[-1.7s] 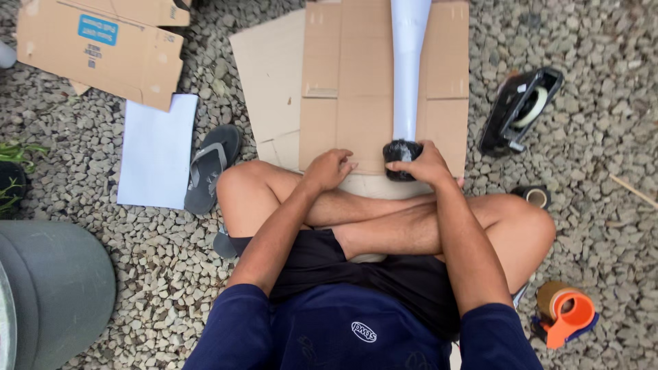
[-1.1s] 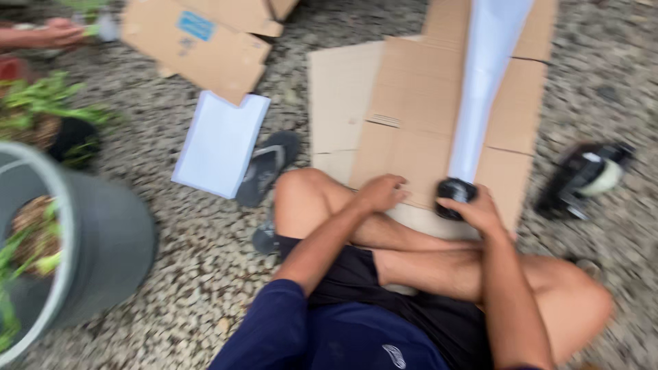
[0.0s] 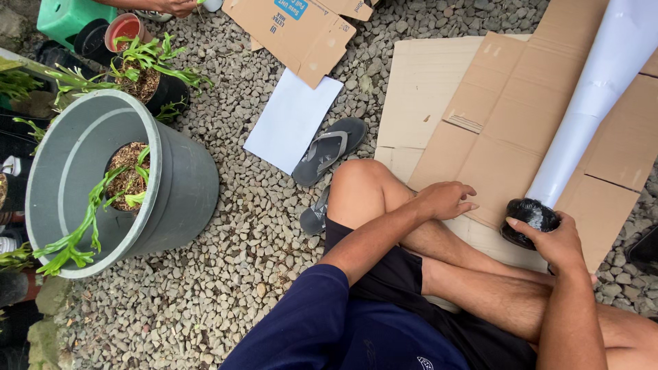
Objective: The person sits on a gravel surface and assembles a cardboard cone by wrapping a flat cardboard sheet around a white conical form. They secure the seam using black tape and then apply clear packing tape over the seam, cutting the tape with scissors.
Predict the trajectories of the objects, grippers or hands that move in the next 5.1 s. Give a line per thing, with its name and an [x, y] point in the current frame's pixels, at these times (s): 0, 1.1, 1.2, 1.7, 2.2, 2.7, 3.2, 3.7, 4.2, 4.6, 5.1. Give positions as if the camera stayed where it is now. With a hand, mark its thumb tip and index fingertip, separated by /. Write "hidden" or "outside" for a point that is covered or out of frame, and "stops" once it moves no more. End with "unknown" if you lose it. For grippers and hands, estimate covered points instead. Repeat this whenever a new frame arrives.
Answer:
white paper cone with black wrapped base: [588, 113] [582, 142] [583, 139] [586, 112] [590, 129] [599, 125] [601, 126] [596, 132] [620, 122] outside outside
plain brown flattened cardboard box: [545, 108] [553, 117] [555, 115] [554, 106] [553, 114] [557, 115] [561, 114] [558, 119] [570, 116] [570, 128] [566, 149]
left hand: [477, 207]/[475, 193] [453, 173]/[449, 165] [457, 173]/[455, 163] [459, 171]/[463, 155] [473, 187]/[477, 155] [467, 181]/[462, 173] [463, 182]/[462, 173] [464, 183]/[463, 174] [460, 178]/[448, 159] [462, 179]/[452, 162] [478, 183]/[471, 144]
right hand: [511, 223]/[549, 217] [512, 231]/[549, 223] [513, 232]/[550, 224] [512, 224]/[547, 217] [514, 229]/[538, 223] [515, 234]/[554, 226] [515, 235]/[560, 228] [514, 235]/[563, 228] [531, 240]/[587, 229] [607, 302]/outside outside

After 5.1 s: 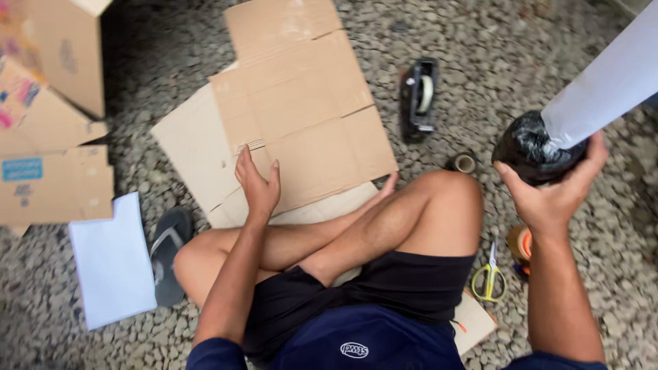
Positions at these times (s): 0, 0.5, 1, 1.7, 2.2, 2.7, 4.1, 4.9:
white paper cone with black wrapped base: [596, 92] outside [653, 144] [628, 148] [629, 142] [638, 125] [632, 123] [633, 128]
left hand: [276, 165]/[245, 146] [365, 188]/[351, 153] [424, 216]/[425, 181] [468, 219]/[472, 203] stops
right hand: [500, 169]/[592, 136] [532, 180]/[611, 180] [513, 176]/[572, 178] [510, 160]/[564, 167] [508, 156]/[562, 162] [504, 156]/[561, 159] [505, 151]/[560, 155] [505, 151]/[567, 157]

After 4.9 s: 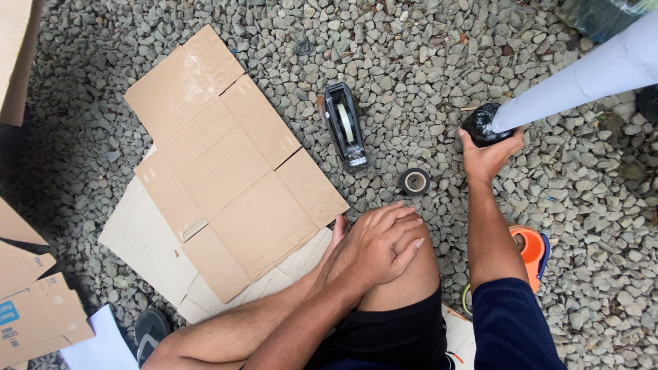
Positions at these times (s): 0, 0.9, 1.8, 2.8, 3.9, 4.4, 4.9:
white paper cone with black wrapped base: [576, 84] [516, 97] stops
plain brown flattened cardboard box: [221, 162] [221, 162] [221, 162] [213, 137] [266, 15] outside outside
black tape dispenser: [343, 126] [343, 126] [380, 107] [371, 102] stops
long cardboard sheet with pink, orange and blue print: [16, 231] [16, 231] [16, 231] [16, 231] [16, 231] [16, 231] outside
left hand: [417, 242]/[418, 224] [393, 257]/[395, 229] [229, 232]/[217, 224] [194, 206]/[201, 200] [165, 208]/[173, 205] [7, 157]/[50, 153] outside
right hand: [460, 129]/[526, 119] [393, 145]/[417, 123] [373, 107]/[410, 95] [298, 216]/[321, 223] [320, 75]/[335, 56] [253, 196]/[260, 163] [258, 203]/[265, 174]

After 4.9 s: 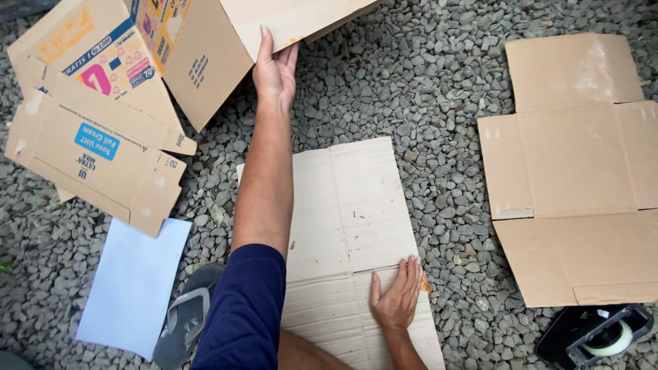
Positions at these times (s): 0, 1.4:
long cardboard sheet with pink, orange and blue print: [170, 46] [364, 130]
left hand: [258, 15]/[272, 14] [497, 244]/[496, 216]
right hand: [376, 274]/[406, 259] [542, 244]/[590, 222]

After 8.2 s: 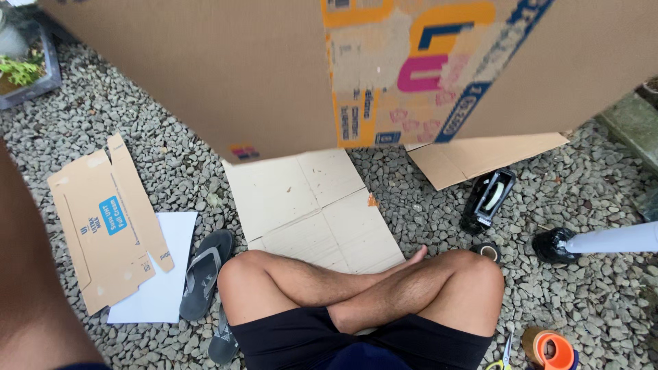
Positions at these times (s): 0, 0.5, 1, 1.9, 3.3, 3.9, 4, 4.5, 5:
long cardboard sheet with pink, orange and blue print: hidden hidden [361, 99] [352, 107] [343, 167] [351, 145] [350, 144] [343, 141] [350, 120]

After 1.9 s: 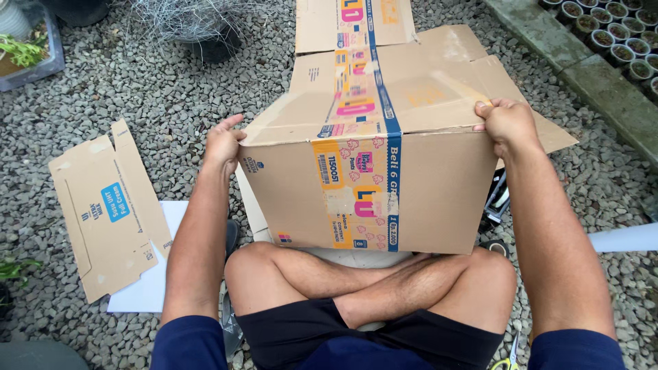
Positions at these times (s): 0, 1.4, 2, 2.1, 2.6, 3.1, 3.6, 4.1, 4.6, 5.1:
white paper cone with black wrapped base: [622, 239] [622, 239] [622, 239] [622, 239] [622, 239] [622, 239] [622, 239] [622, 239] outside outside
long cardboard sheet with pink, orange and blue print: [365, 103] [353, 163] [361, 141] [360, 141] [352, 138] [360, 116] [363, 124] stops
left hand: [245, 131]/[243, 112] [257, 214]/[247, 219] [281, 196]/[276, 196] [282, 192]/[274, 190] [283, 211]/[270, 207] [293, 194]/[278, 178] [345, 233]/[340, 208] [443, 302]/[447, 275] [438, 303]/[441, 275] [444, 301]/[446, 273]
right hand: [476, 103]/[477, 107] [420, 201]/[421, 205] [430, 158]/[440, 153] [431, 160]/[447, 155] [412, 230]/[417, 228] [421, 191]/[443, 183] [542, 280]/[567, 286] [532, 264]/[602, 278] [525, 257]/[579, 256] [534, 267]/[582, 267]

